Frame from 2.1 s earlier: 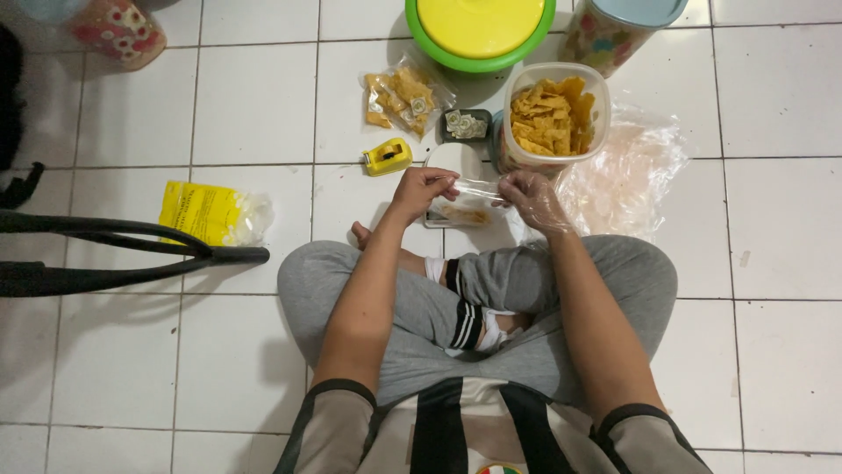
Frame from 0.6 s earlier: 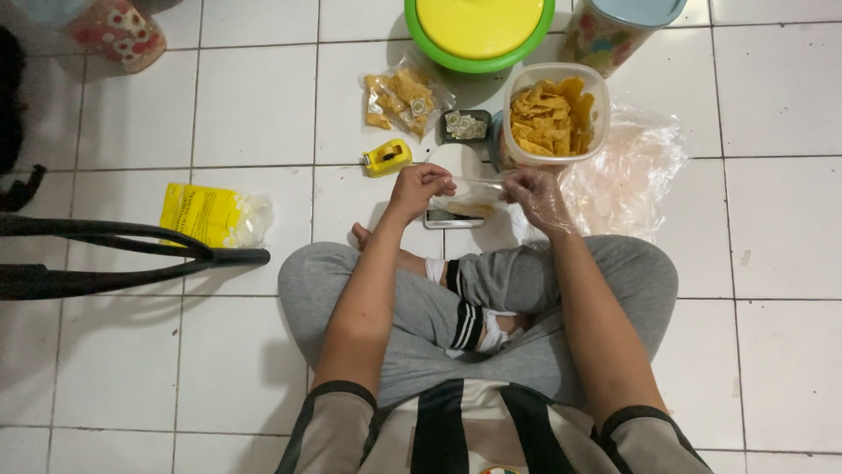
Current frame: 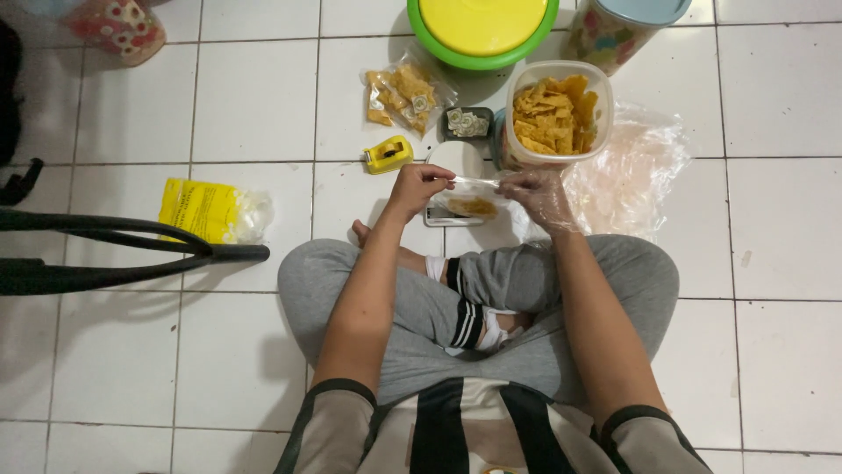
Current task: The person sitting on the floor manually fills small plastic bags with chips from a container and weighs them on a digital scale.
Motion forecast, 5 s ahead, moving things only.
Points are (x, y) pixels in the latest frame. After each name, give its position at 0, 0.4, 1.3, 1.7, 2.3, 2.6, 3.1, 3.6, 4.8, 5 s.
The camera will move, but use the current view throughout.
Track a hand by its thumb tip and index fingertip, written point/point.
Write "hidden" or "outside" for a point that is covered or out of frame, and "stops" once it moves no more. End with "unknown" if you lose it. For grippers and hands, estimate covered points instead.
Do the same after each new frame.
small clear plastic bag of chips: (471, 203) (475, 203) (476, 201) (476, 219) (476, 212) (476, 196) (475, 193) (471, 209) (475, 207) (479, 210)
left hand: (443, 186)/(453, 177) (450, 187)/(453, 180) (449, 188)/(455, 177) (464, 208)/(468, 204) (451, 184)/(456, 174) (449, 181)/(453, 172) (450, 181)/(453, 172) (459, 195)/(463, 187) (458, 187)/(463, 180) (457, 186)/(465, 176)
right hand: (503, 192)/(502, 181) (505, 185)/(502, 186) (504, 189)/(500, 178) (484, 211)/(485, 208) (506, 187)/(505, 187) (512, 185)/(509, 175) (506, 185)/(509, 172) (491, 201)/(489, 195) (493, 194)/(493, 191) (497, 189)/(496, 182)

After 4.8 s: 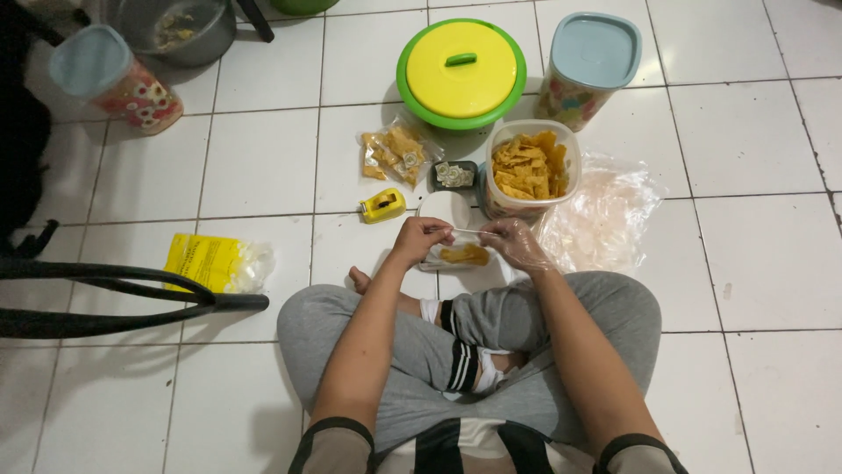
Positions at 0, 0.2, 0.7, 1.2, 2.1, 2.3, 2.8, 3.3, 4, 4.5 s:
left hand: (447, 234)/(451, 228) (446, 233)/(453, 224) (439, 233)/(448, 224) (455, 250)/(457, 241) (456, 248)/(459, 244) (450, 240)/(455, 238) (451, 243)/(454, 241) (454, 252)/(457, 247) (445, 237)/(453, 228) (447, 235)/(450, 225)

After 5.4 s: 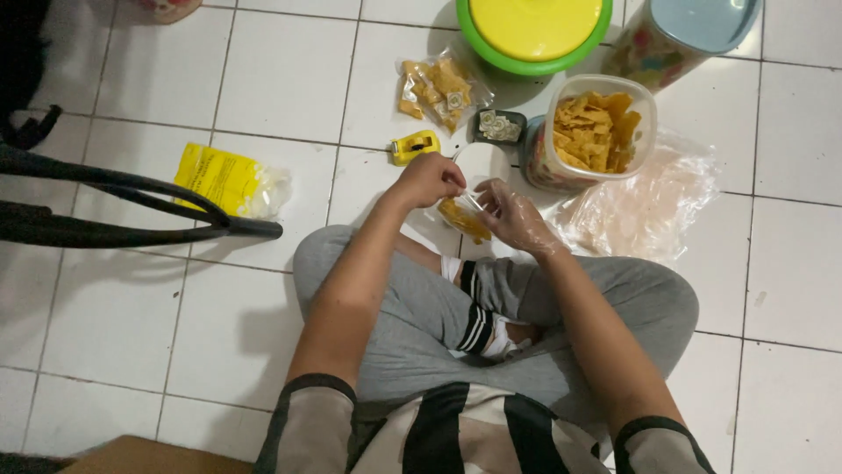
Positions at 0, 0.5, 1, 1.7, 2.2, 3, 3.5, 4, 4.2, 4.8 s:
small clear plastic bag of chips: (463, 216) (415, 201) (407, 185) (408, 184) (405, 187) (416, 188) (420, 184) (411, 183) stops
yellow tape dispenser: (414, 146) (414, 146) (405, 146) (402, 152) (400, 151) (402, 155) (400, 157) stops
left hand: (456, 194)/(461, 188) (389, 154)/(389, 149) (404, 161)/(404, 157) (395, 161)/(398, 166) (403, 164)/(398, 166) (399, 162)/(397, 165) (393, 171)/(394, 176) stops
right hand: (482, 217)/(478, 200) (424, 194)/(412, 184) (418, 169)/(409, 167) (412, 168)/(406, 156) (414, 170)/(411, 170) (421, 171)/(422, 172) (421, 159)/(426, 165) (412, 156)/(416, 167) (408, 158)/(411, 168) (414, 157)/(419, 165)

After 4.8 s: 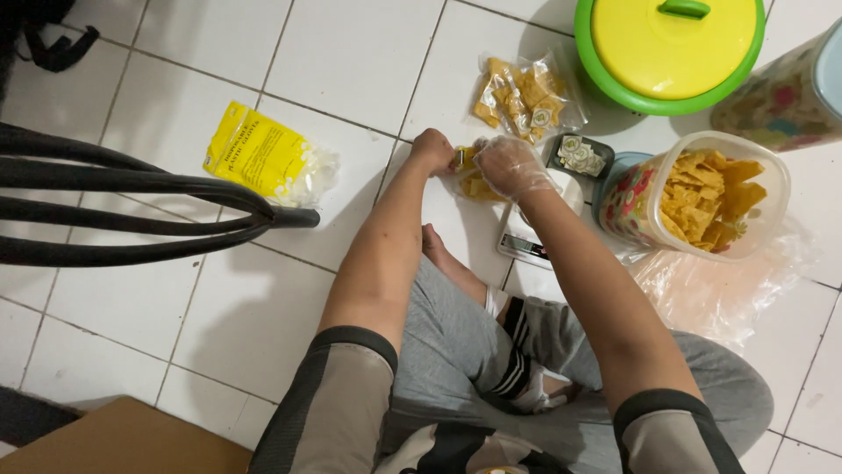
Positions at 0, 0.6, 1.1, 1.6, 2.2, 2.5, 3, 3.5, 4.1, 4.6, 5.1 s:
small clear plastic bag of chips: (476, 184) (477, 187) (484, 191) (485, 189) (485, 190) (485, 191) (482, 190) (488, 192) (499, 206) (485, 215) (492, 207)
right hand: (489, 157)/(491, 166) (487, 159)/(492, 167) (488, 160)/(494, 167) (490, 158)/(491, 162) (491, 158)/(491, 157) (492, 158)/(493, 159) (487, 158)/(492, 161) (491, 162)/(498, 166) (516, 192)/(503, 176) (496, 202)/(488, 180) (497, 187)/(498, 187)

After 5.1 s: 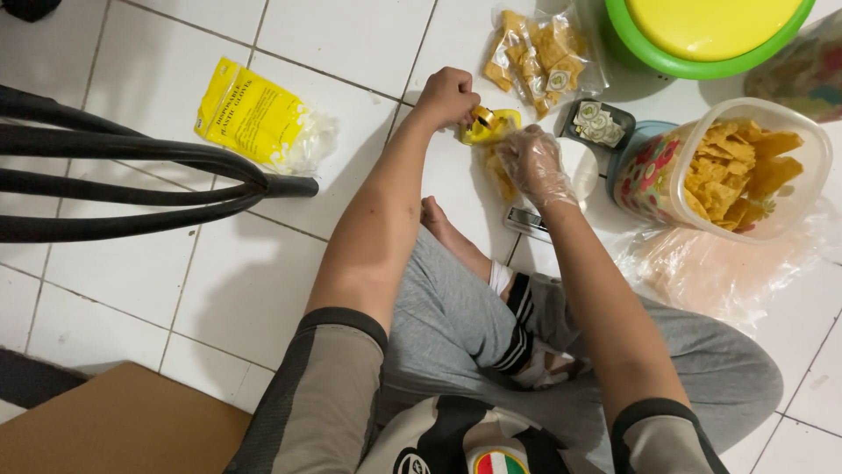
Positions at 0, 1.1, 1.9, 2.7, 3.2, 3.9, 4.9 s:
small clear plastic bag of chips: (500, 172) (513, 167) (508, 161) (530, 162) (526, 92) (532, 94) (526, 79)
yellow tape dispenser: (491, 126) (488, 124) (477, 124) (489, 121) (479, 123) (472, 122) (487, 117)
left hand: (471, 103)/(460, 105) (458, 116)/(457, 114) (449, 119)/(450, 123) (472, 122)/(452, 130) (475, 121)/(450, 130) (451, 116)/(445, 119) (455, 79)/(445, 89)
right hand: (506, 151)/(507, 151) (502, 139)/(504, 124) (503, 119)/(508, 121) (542, 121)/(536, 134) (498, 91)/(497, 91) (488, 118)/(488, 123) (514, 91)/(496, 89)

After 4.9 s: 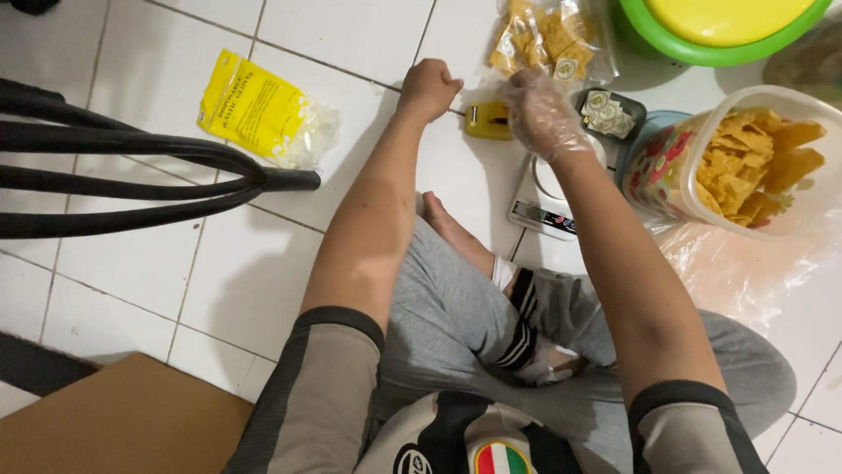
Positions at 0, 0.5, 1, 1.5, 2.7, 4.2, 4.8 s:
small clear plastic bag of chips: (529, 82) (576, 189) (594, 230) (587, 234) (590, 229) (587, 247) (586, 240)
yellow tape dispenser: (489, 120) (504, 133) (524, 150) stops
left hand: (458, 83)/(448, 93) (580, 133)/(572, 110) (581, 188)/(569, 167) (582, 193)/(566, 177) (567, 185)/(554, 172) (575, 211)/(566, 193) (575, 189)/(561, 178)
right hand: (516, 94)/(499, 92) (598, 158)/(608, 173) (629, 224)/(632, 214) (623, 223)/(627, 213) (631, 234)/(634, 220) (614, 239)/(612, 234) (627, 230)/(623, 227)

